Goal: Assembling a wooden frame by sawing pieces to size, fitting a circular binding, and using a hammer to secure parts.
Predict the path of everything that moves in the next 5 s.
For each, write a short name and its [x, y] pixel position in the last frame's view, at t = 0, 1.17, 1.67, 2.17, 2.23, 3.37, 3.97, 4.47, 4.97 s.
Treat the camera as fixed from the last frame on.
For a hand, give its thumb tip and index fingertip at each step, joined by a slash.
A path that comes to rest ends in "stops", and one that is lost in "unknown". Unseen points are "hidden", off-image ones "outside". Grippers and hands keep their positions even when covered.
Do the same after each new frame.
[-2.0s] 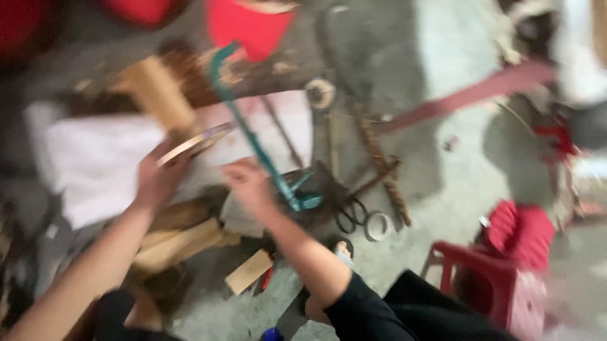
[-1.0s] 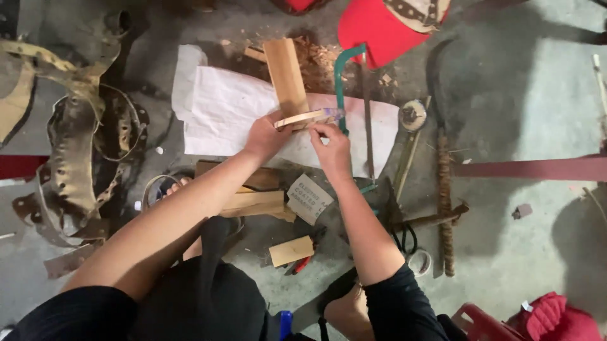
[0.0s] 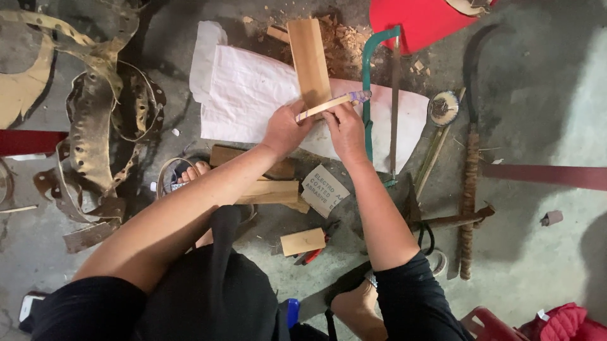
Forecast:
light wooden slat: [309, 64] [306, 58] [300, 60] [304, 60] [302, 63] [319, 54] [322, 45] [309, 55] [309, 57]
bamboo hoop with purple marks: [333, 105] [316, 101] [306, 99] [314, 97] [314, 99] [340, 94] [340, 91] [330, 90] [333, 91]
left hand: [315, 118]/[306, 118] [315, 133]/[316, 108] [310, 154]/[320, 114] [231, 203]/[230, 197] [232, 202]/[230, 197] [243, 196]/[240, 192] [223, 199]/[227, 192] [283, 211]/[284, 208] [321, 137]/[320, 126]
right hand: [324, 109]/[326, 111] [314, 114]/[311, 110] [309, 112]/[306, 108] [314, 108]/[312, 107] [315, 109]/[312, 107] [332, 101]/[334, 99] [334, 100]/[335, 93] [322, 101]/[323, 98] [320, 106]/[322, 103]

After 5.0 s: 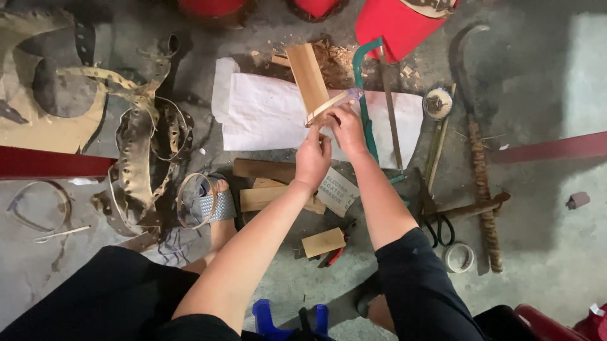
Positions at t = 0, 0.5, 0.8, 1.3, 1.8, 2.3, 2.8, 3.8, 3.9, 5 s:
bamboo hoop with purple marks: [333, 105] [324, 105] [321, 106] [322, 104] [321, 103] [320, 100] [318, 100] [319, 113] [319, 112] [328, 116]
claw hammer: [465, 210] [465, 210] [465, 210] [465, 210] [465, 210] [465, 210] [465, 210] [465, 210] [465, 210] [480, 217]
left hand: [326, 141]/[324, 132] [320, 125]/[317, 112] [319, 119]/[316, 119] [324, 119]/[318, 121] [319, 117]/[315, 127] [321, 118]/[315, 127] [320, 119]/[316, 125] [319, 122]/[315, 127] [318, 123]/[315, 126] [325, 127]/[323, 125]
right hand: [324, 119]/[325, 116] [321, 118]/[320, 118] [320, 119]/[321, 118] [319, 115]/[320, 117] [334, 117]/[322, 104] [330, 119]/[321, 109] [330, 120]/[320, 113] [395, 182]/[395, 170] [420, 194]/[422, 183] [462, 210]/[473, 214]

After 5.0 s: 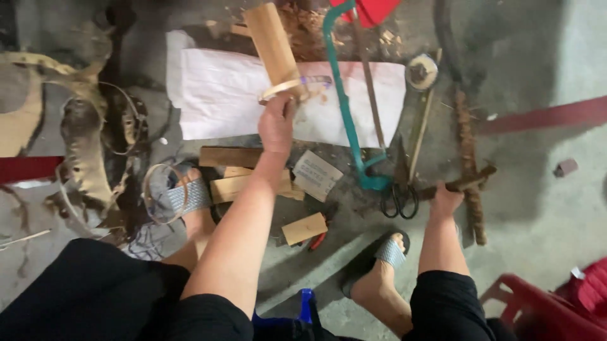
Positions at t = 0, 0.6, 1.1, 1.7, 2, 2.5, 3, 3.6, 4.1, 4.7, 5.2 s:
light wooden slat: [273, 47] [267, 53] [262, 50] [269, 51] [267, 48] [265, 47] [267, 50] [266, 49] [263, 51] stops
claw hammer: [457, 186] [491, 203] [335, 173] [303, 150] [304, 145] [306, 144] [306, 148] [302, 142] [308, 142] stops
left hand: [292, 102]/[290, 100] [290, 103]/[288, 99] [290, 101]/[288, 100] [295, 102]/[292, 103] [294, 102]/[291, 103] [293, 101]/[292, 100] [293, 102]/[292, 103] [289, 106]/[286, 99] [280, 111]/[265, 96] [283, 105]/[275, 112] [283, 105]/[274, 111]
right hand: [440, 179]/[451, 182] [494, 194]/[497, 195] [336, 162]/[349, 149] [303, 145]/[325, 124] [304, 142]/[326, 121] [306, 141]/[326, 120] [303, 144]/[324, 122] [302, 142]/[318, 120] [305, 140]/[321, 119] stops

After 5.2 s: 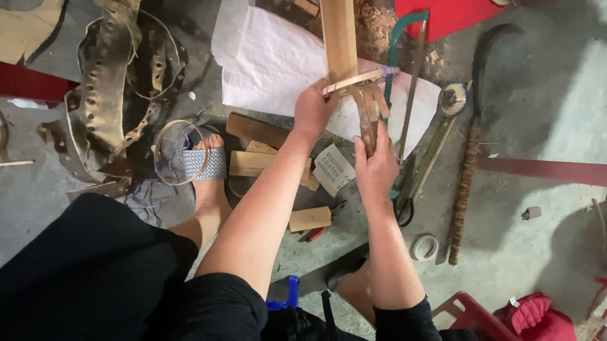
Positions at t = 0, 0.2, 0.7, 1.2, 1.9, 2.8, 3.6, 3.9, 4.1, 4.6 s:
claw hammer: [370, 142] [370, 141] [364, 141] [381, 154] [356, 165] [352, 175] [352, 175] [352, 175] [352, 175] [352, 166]
right hand: [356, 137]/[380, 121] [355, 136]/[379, 119] [357, 140]/[381, 125] [372, 156]/[392, 147] [349, 160]/[365, 150] [351, 84]/[350, 83] [349, 86]/[351, 87] [347, 88]/[350, 82] [360, 95]/[360, 83] [343, 162]/[355, 148]

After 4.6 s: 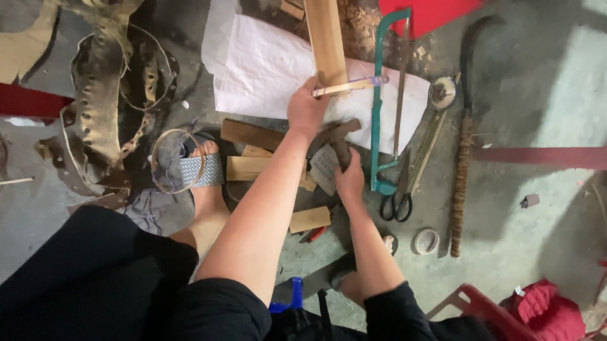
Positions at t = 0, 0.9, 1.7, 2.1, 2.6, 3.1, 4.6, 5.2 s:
left hand: [326, 93]/[323, 95] [327, 92]/[320, 74] [327, 90]/[319, 76] [326, 90]/[319, 75] [325, 91]/[317, 77] [326, 91]/[316, 79] [324, 89]/[315, 82] [324, 87]/[316, 76]
right hand: [338, 164]/[349, 149] [346, 124]/[345, 138] [342, 125]/[351, 124] [354, 129]/[354, 128] [342, 154]/[355, 147] [330, 160]/[341, 151] [348, 117]/[353, 103] [336, 173]/[349, 152]

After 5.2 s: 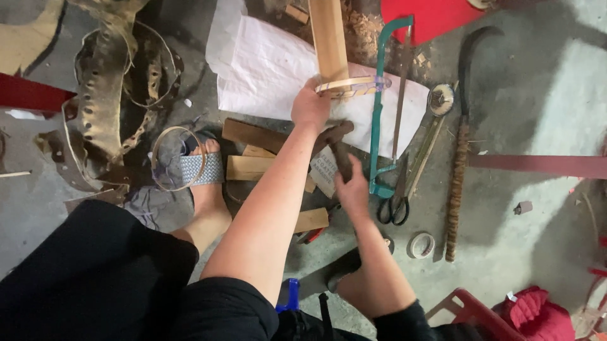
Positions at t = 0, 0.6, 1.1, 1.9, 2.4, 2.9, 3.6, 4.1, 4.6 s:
claw hammer: [346, 172] [359, 160] [356, 160] [357, 159] [370, 176] [382, 179] [349, 152] [386, 163] [456, 71]
left hand: [328, 90]/[320, 80] [324, 89]/[322, 85] [326, 88]/[322, 88] [327, 89]/[322, 86] [324, 89]/[321, 84] [326, 89]/[323, 87] [322, 89]/[319, 88] [321, 84]/[321, 83] [322, 90]/[317, 92]
right hand: [337, 173]/[349, 154] [360, 125]/[354, 134] [355, 122]/[350, 134] [358, 124]/[350, 139] [371, 142]/[364, 151] [385, 146]/[374, 148] [356, 129]/[345, 139] [387, 140]/[382, 148] [398, 62]/[402, 51]

